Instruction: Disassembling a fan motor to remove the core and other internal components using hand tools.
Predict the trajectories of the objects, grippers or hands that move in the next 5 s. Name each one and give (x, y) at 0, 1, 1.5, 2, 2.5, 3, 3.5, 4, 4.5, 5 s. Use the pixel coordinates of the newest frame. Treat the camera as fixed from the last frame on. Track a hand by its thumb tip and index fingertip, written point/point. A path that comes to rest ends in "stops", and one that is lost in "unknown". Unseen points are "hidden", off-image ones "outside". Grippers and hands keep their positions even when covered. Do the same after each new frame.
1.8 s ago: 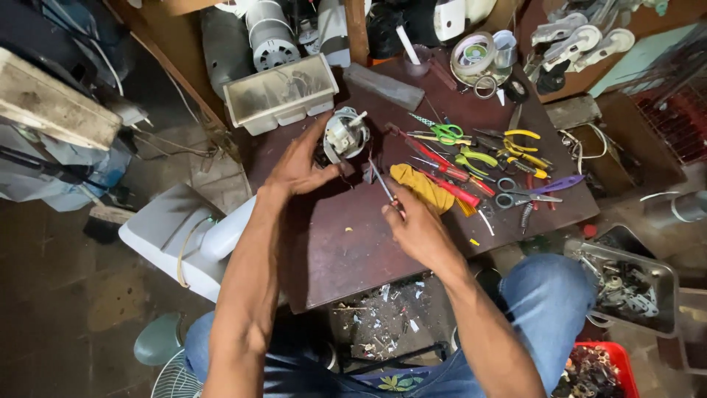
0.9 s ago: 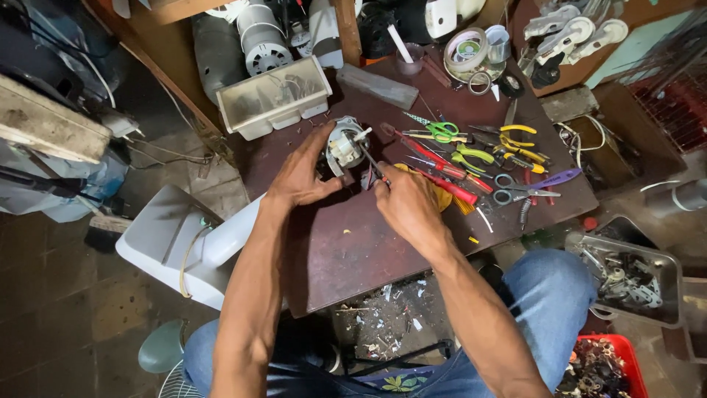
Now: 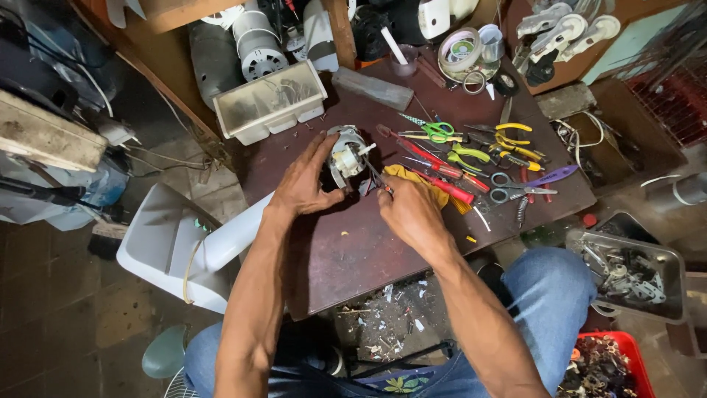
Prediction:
red-handled screwdriver: (383, 184) (398, 191) (404, 194) (406, 190) (408, 188) (406, 196) (423, 205) (397, 200) (390, 199) hidden
greasy white plastic gearbox: (349, 160) (351, 164) (352, 166) (351, 165) (351, 166) (350, 165) (350, 166) (351, 167) (350, 166) (357, 179)
yellow rag: (429, 188) (429, 188) (384, 216) (380, 209) stops
left hand: (344, 195)/(339, 134) (346, 198)/(342, 137) (346, 198)/(342, 138) (344, 199)/(342, 138) (346, 199)/(341, 138) (344, 199)/(341, 138) (343, 199)/(341, 137) (350, 201)/(343, 140) (353, 197)/(341, 137) (350, 209)/(348, 153)
right hand: (379, 201)/(378, 189) (381, 179)/(385, 174) (383, 182)/(390, 183) (378, 169)/(380, 178) (378, 163)/(383, 167) (374, 167)/(381, 170) (379, 181)/(382, 179) (369, 164)/(383, 163) (367, 162)/(381, 163) (337, 128)/(342, 125)

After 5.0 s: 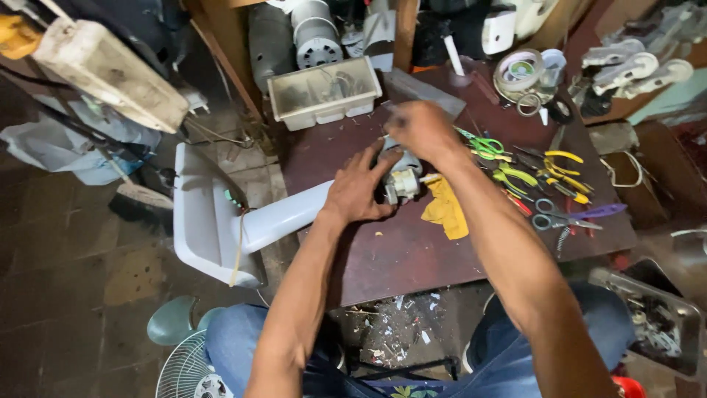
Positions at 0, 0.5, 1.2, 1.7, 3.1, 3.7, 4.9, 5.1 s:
red-handled screwdriver: hidden hidden (441, 208) (419, 209) (413, 203) (416, 206) hidden hidden
greasy white plastic gearbox: (404, 184) (403, 184) (399, 167) (395, 156) (399, 168) (403, 179) stops
left hand: (391, 212)/(400, 156) (389, 211)/(397, 158) (388, 196)/(393, 136) (385, 187)/(387, 127) (386, 199)/(391, 138) (388, 206)/(383, 139) (401, 211)/(369, 121) (402, 210)/(371, 120)
right hand: (391, 129)/(395, 127) (376, 118)/(377, 118) (428, 221)/(446, 198) (411, 230)/(410, 212) (403, 216)/(404, 219) (406, 229)/(416, 229) (406, 208)/(410, 207) (404, 210)/(405, 219)

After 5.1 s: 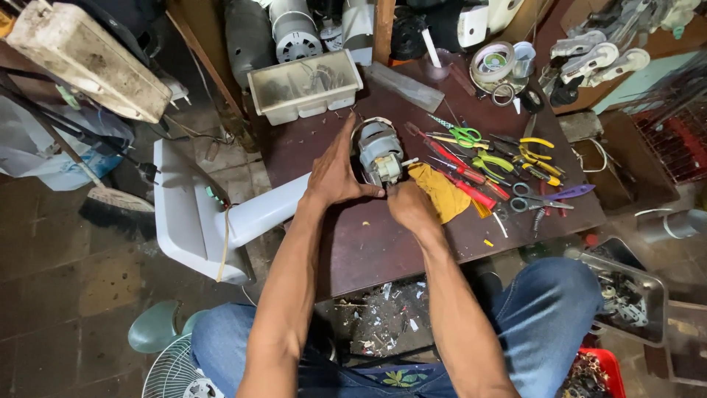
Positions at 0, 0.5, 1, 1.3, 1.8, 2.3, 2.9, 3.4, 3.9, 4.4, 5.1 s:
red-handled screwdriver: hidden (412, 228) (409, 228) (402, 228) (429, 226) stops
greasy white plastic gearbox: (388, 168) (387, 169) (387, 168) (386, 168) (387, 169) (388, 169) (397, 196) (378, 206) (409, 200) (426, 200) (426, 200)
left hand: (388, 197)/(354, 110) (387, 195)/(356, 112) (386, 196)/(357, 114) (386, 197)/(358, 115) (384, 197)/(359, 117) (373, 159)/(358, 123) (371, 161)/(356, 128) (371, 168)/(351, 154) (369, 167)/(352, 141) stops
right hand: (390, 198)/(390, 207) (393, 194)/(391, 193) (390, 195)/(391, 190) (387, 202)/(393, 190) (392, 198)/(391, 189) (393, 185)/(412, 168) (402, 206)/(414, 183) (383, 223)/(398, 197) (415, 217)/(425, 191) (390, 230)/(390, 222) (378, 183)/(373, 184)

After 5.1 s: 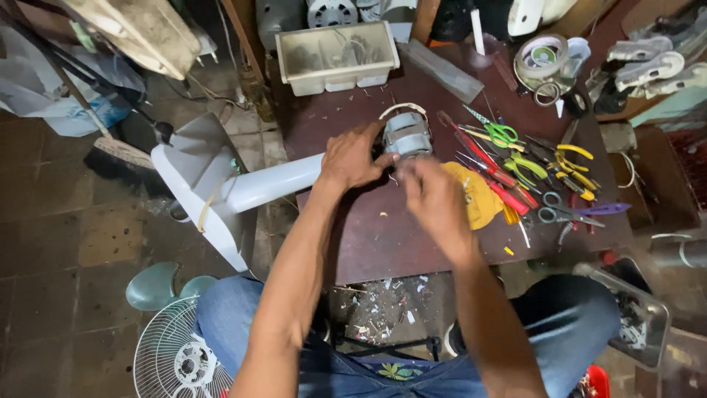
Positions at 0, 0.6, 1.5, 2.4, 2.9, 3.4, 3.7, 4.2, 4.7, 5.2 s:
white desk fan body with exposed motor: (276, 181) (279, 180) (277, 180) (229, 191) (211, 198) (245, 210) (246, 207) (257, 200) stops
greasy white plastic gearbox: (451, 199) (451, 199) (449, 198) (447, 197) (443, 198) (444, 197) (444, 197) (444, 197) (453, 193) (381, 194)
red toothbrush: (466, 140) (466, 140) (466, 140) (466, 140) (466, 140) (464, 137) (464, 142) (478, 123) (518, 151) (432, 197)
left hand: (396, 156)/(384, 124) (394, 166)/(378, 133) (401, 166)/(372, 143) (228, 153)/(210, 155) (207, 188)/(188, 187) (255, 208)/(258, 206) (263, 204)/(238, 208) (278, 244)/(277, 241) (464, 213)/(442, 191) (394, 213)/(367, 172)
right hand: (406, 175)/(400, 175) (394, 93)/(390, 81) (451, 220)/(462, 176) (448, 222)/(463, 174) (453, 210)/(462, 175) (481, 156)/(481, 150) (473, 155)/(475, 149) (486, 141)/(488, 138) (530, 174)/(522, 168) (450, 207)/(441, 200)

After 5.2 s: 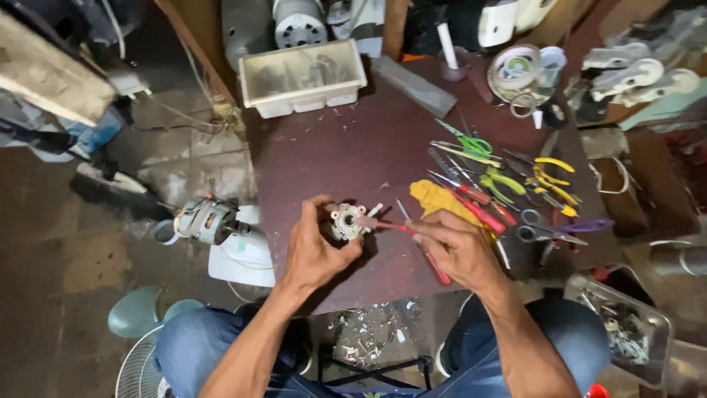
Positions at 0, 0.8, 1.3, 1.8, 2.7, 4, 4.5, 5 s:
greasy white plastic gearbox: (349, 221) (361, 240) (361, 241) (363, 239) (356, 230) (359, 233) (360, 236) (369, 233)
red toothbrush: (398, 227) (403, 225) (429, 214) (420, 228) (415, 210) (395, 220) (395, 236) (395, 222)
left hand: (359, 244)/(330, 201) (354, 264)/(348, 221) (355, 250)/(348, 210) (355, 247)/(348, 209) (347, 235)/(332, 213) (362, 251)/(343, 213) (368, 261)/(354, 213) (384, 254)/(346, 199)
right hand: (416, 236)/(406, 230) (425, 237)/(415, 231) (434, 223)/(430, 213) (428, 237)/(422, 225) (429, 215)/(420, 206) (417, 227)/(407, 224) (414, 238)/(405, 238) (382, 247)/(379, 225)

